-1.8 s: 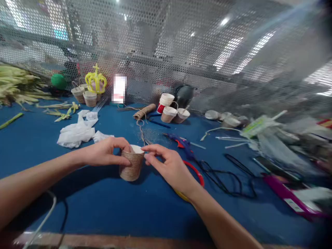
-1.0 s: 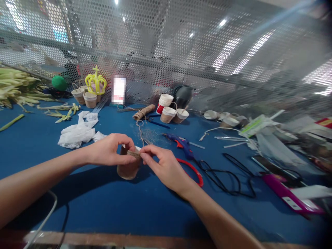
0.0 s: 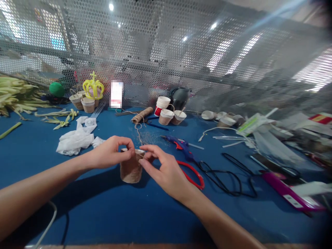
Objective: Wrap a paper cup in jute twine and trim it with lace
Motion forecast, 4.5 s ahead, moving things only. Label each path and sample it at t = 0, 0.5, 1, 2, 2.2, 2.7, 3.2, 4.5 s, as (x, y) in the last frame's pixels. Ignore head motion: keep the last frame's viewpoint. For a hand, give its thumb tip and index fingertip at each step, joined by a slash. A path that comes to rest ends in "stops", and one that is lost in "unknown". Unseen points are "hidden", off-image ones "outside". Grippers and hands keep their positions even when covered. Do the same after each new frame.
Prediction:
twine-wrapped paper cup: (132, 168) (135, 163) (136, 166) (134, 155) stops
blue hot glue gun: (181, 146) (181, 146) (180, 144) (173, 153) (171, 155) (167, 157) (168, 156) (171, 154)
left hand: (133, 153)/(132, 157) (134, 150)/(131, 154) (135, 157)/(132, 161) (131, 144)/(128, 149) stops
right hand: (142, 159)/(139, 150) (159, 151)/(152, 152) (180, 148)/(183, 149) (162, 159)/(162, 166) (163, 164)/(159, 164) (161, 164)/(157, 164) (163, 165)/(157, 164) (166, 162)/(160, 163)

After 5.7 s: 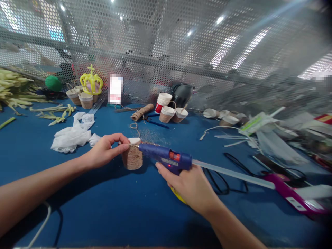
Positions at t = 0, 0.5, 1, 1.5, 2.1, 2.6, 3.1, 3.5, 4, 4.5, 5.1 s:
blue hot glue gun: (167, 157) (176, 151) (174, 152) (172, 150) (172, 150) (172, 149) (184, 136) (180, 140) (180, 144) stops
jute twine strand: (139, 133) (139, 133) (139, 133) (139, 133) (139, 133) (139, 133) (139, 133) (139, 133) (137, 134) (142, 138) (144, 139)
right hand: (162, 161)/(157, 166) (165, 157)/(171, 172) (162, 158)/(171, 173) (163, 157)/(170, 171) (163, 158)/(171, 171) (163, 155)/(169, 168) (176, 139)/(177, 145) (176, 138)/(183, 147) (133, 161)/(139, 161) (147, 152)/(148, 155) (149, 149)/(147, 151)

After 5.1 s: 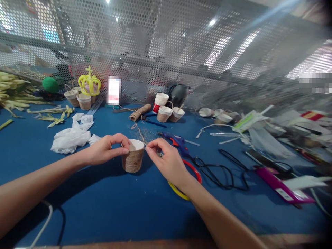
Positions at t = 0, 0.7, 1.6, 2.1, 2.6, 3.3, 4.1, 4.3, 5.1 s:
twine-wrapped paper cup: (133, 157) (133, 157) (132, 165) (132, 166) (130, 169) (134, 164) stops
left hand: (129, 150)/(128, 152) (128, 150)/(127, 153) (129, 150)/(127, 154) (127, 155)/(128, 154) (137, 159)/(134, 160) (134, 153)/(130, 157) (131, 152)/(128, 155) (131, 154)/(128, 157) (127, 152)/(126, 156)
right hand: (148, 147)/(147, 150) (147, 145)/(146, 149) (146, 150)/(142, 153) (144, 151)/(143, 156) (142, 154)/(141, 160) (155, 145)/(154, 152) (149, 153)/(147, 151) (148, 153)/(145, 154) (147, 165)/(146, 168)

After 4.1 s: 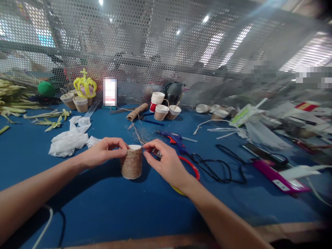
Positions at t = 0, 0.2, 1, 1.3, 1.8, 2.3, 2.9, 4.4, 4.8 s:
twine-wrapped paper cup: (131, 163) (131, 163) (130, 163) (130, 164) (130, 165) (131, 153) (129, 149) stops
blue hot glue gun: (175, 140) (175, 140) (175, 140) (175, 140) (173, 138) (171, 129) (161, 148) stops
jute twine strand: (140, 139) (139, 139) (133, 138) (127, 128) stops
left hand: (128, 152)/(125, 155) (127, 153)/(125, 157) (124, 152)/(123, 156) (125, 154)/(123, 159) (126, 158)/(123, 163) (125, 147)/(124, 151) stops
right hand: (146, 152)/(144, 150) (145, 151)/(142, 153) (144, 163)/(143, 166) (170, 137)/(163, 137) (171, 143)/(182, 147) (163, 137)/(167, 144) (153, 155)/(152, 157) (157, 156)/(152, 154) (157, 153)/(153, 155)

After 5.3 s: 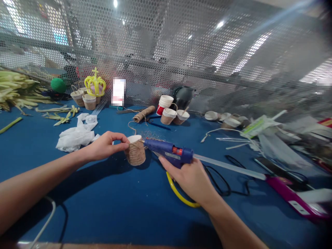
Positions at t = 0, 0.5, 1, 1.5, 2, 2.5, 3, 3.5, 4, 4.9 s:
twine-wrapped paper cup: (135, 151) (135, 151) (135, 151) (135, 150) (136, 151) (135, 151) (135, 151) (137, 164) (138, 173) (136, 164)
blue hot glue gun: (170, 151) (171, 150) (170, 152) (168, 153) (165, 154) (170, 151) (171, 148) (183, 134) (178, 143) (181, 146)
jute twine strand: (135, 129) (135, 129) (135, 129) (135, 129) (135, 129) (135, 129) (135, 129) (135, 129) (135, 129) (138, 139)
left hand: (129, 145)/(128, 149) (129, 145)/(128, 150) (129, 145)/(128, 149) (129, 145)/(129, 149) (131, 145)/(129, 149) (130, 145)/(128, 149) (130, 145)/(128, 149) (129, 152)/(130, 155) (131, 158)/(129, 162) (131, 154)/(132, 158)
right hand: (166, 157)/(160, 160) (166, 157)/(160, 156) (165, 157)/(160, 161) (162, 162)/(156, 160) (161, 162)/(153, 162) (164, 160)/(158, 158) (165, 155)/(160, 156) (177, 137)/(179, 144) (176, 141)/(184, 149) (152, 156)/(154, 159)

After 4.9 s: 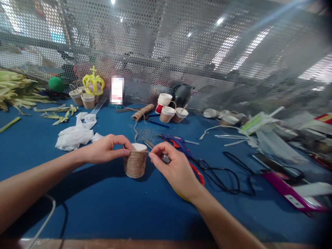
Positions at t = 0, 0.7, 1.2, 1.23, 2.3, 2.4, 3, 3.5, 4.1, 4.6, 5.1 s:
twine-wrapped paper cup: (135, 161) (136, 163) (136, 162) (136, 162) (134, 163) (134, 163) (132, 164) (130, 167) (132, 155) stops
left hand: (130, 152)/(131, 156) (130, 154)/(131, 157) (129, 155)/(129, 158) (129, 155)/(129, 158) (129, 151)/(129, 155) (129, 156)/(129, 155) (129, 161)/(128, 160) (137, 156)/(134, 160) (132, 145)/(128, 148) (130, 142)/(126, 145) (129, 144)/(127, 148)
right hand: (151, 154)/(153, 156) (151, 151)/(150, 154) (150, 150)/(146, 149) (150, 150)/(145, 149) (149, 151)/(144, 152) (149, 152)/(143, 152) (145, 153)/(140, 155) (142, 156)/(137, 155) (144, 159)/(139, 163) (141, 161)/(138, 165) (141, 161)/(140, 155)

